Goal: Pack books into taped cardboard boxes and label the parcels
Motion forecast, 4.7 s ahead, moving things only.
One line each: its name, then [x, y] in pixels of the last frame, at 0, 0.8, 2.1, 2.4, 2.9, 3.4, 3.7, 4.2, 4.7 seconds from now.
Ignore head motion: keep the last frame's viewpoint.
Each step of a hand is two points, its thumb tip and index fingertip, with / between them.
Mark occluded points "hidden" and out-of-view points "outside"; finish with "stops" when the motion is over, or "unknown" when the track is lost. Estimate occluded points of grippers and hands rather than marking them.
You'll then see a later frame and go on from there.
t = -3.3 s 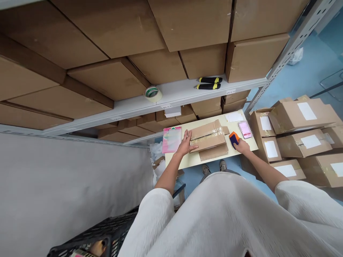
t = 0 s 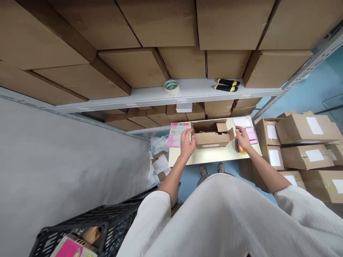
pink wrapped book: [177, 134] [177, 134] [177, 134] [177, 134] [177, 134] [175, 135] [174, 135] [174, 135] [164, 127]
left hand: [153, 137]/[153, 131] [154, 141]/[156, 142] [159, 154]/[158, 137] [159, 154]/[158, 137] [158, 152]/[155, 137] unknown
right hand: [195, 131]/[193, 127] [189, 130]/[187, 128] [189, 128]/[184, 122] [183, 132]/[179, 122] [176, 133]/[179, 123] stops

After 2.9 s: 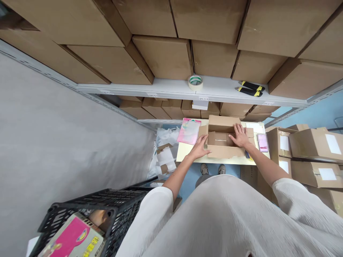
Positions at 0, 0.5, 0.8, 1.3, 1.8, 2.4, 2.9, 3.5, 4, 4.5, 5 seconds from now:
small cardboard box: [224, 138] [224, 138] [224, 142] [224, 143] [224, 140] [225, 149] [224, 147] [227, 145] stops
pink wrapped book: [189, 131] [187, 135] [186, 137] [187, 138] [184, 129] [237, 130] [230, 148] stops
right hand: [189, 136]/[192, 125] [188, 136]/[193, 126] [188, 137]/[193, 127] [188, 138]/[194, 127] [188, 136]/[193, 126] [194, 138]/[197, 128] [201, 137]/[199, 131] [211, 134]/[209, 132] [203, 134]/[201, 135] [199, 140]/[203, 128] [198, 139]/[200, 128]

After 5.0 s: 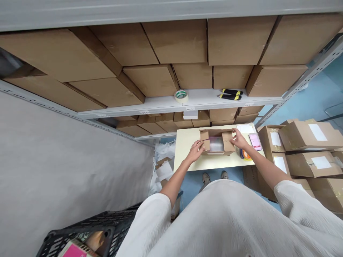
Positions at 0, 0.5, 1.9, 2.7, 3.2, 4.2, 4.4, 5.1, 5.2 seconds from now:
small cardboard box: [217, 141] [216, 143] [207, 142] [208, 140] [210, 139] [208, 135] [206, 135] [208, 138] [208, 138]
orange and blue tape dispenser: [244, 154] [244, 154] [244, 151] [238, 141] [208, 132] [205, 127] [208, 127] stops
left hand: [163, 148]/[164, 145] [161, 140]/[158, 139] [160, 144]/[156, 138] [160, 144]/[157, 138] [159, 143]/[157, 137] [159, 144]/[157, 138] [156, 139]/[156, 135] [166, 136]/[165, 131] [165, 136]/[164, 131]
right hand: [189, 141]/[190, 130] [190, 141]/[189, 138] [199, 154]/[203, 155] [199, 145]/[200, 146] [177, 135]/[175, 134] [177, 139]/[175, 133] stops

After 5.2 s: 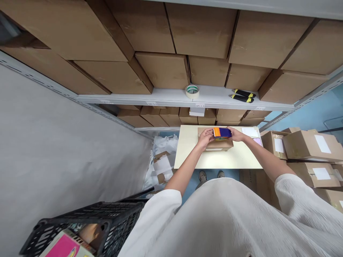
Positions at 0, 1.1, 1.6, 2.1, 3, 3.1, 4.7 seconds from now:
orange and blue tape dispenser: [222, 133] [224, 132] [232, 135] [233, 137] [230, 136] [230, 136] hidden
left hand: [172, 136]/[171, 131] [179, 134]/[175, 130] [187, 134]/[184, 128] [191, 133]/[187, 128] [186, 133]/[183, 130] [185, 133]/[182, 130] [151, 131]/[145, 127]

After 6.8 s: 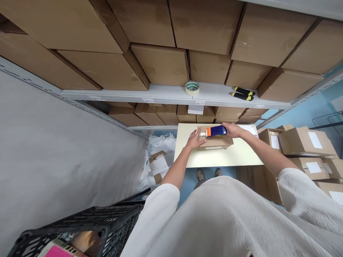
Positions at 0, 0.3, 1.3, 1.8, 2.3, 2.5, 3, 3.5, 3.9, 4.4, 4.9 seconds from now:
orange and blue tape dispenser: [217, 131] [222, 130] [243, 133] [238, 134] [232, 132] [231, 133] [237, 135] [228, 116] [219, 95] [214, 93] [215, 94]
left hand: [166, 143]/[159, 130] [167, 142]/[159, 130] [164, 143]/[157, 129] [163, 143]/[156, 129] [165, 143]/[157, 129] [165, 143]/[157, 129] [165, 143]/[158, 130] [166, 143]/[158, 130] [166, 143]/[159, 131] [166, 143]/[159, 131] [166, 143]/[166, 134]
right hand: [182, 136]/[180, 131] [188, 136]/[187, 130] [211, 136]/[209, 132] [208, 137]/[204, 133] [197, 136]/[195, 131] [195, 135]/[193, 130] [202, 139]/[200, 134] unknown

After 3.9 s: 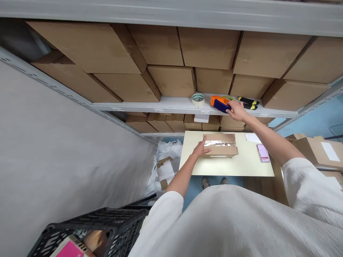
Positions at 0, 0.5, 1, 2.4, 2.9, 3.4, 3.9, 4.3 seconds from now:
small cardboard box: [220, 145] [219, 145] [220, 146] [207, 150] stops
white shipping label: [253, 138] [253, 138] [253, 138] [253, 138] [253, 138] [251, 131] [252, 129] [269, 123]
left hand: [171, 150]/[164, 138] [171, 151]/[165, 139] [170, 150]/[171, 142] [207, 151]/[210, 146] [208, 150]/[208, 146] [206, 151]/[206, 148] [208, 149]/[208, 146] [214, 138]/[214, 133]
right hand: [185, 112]/[184, 107] [182, 110]/[182, 103] [173, 153]/[174, 143] [213, 152]/[212, 148] [217, 142]/[216, 139] [212, 141]/[210, 136] [214, 139]/[211, 136] [214, 136]/[212, 134]

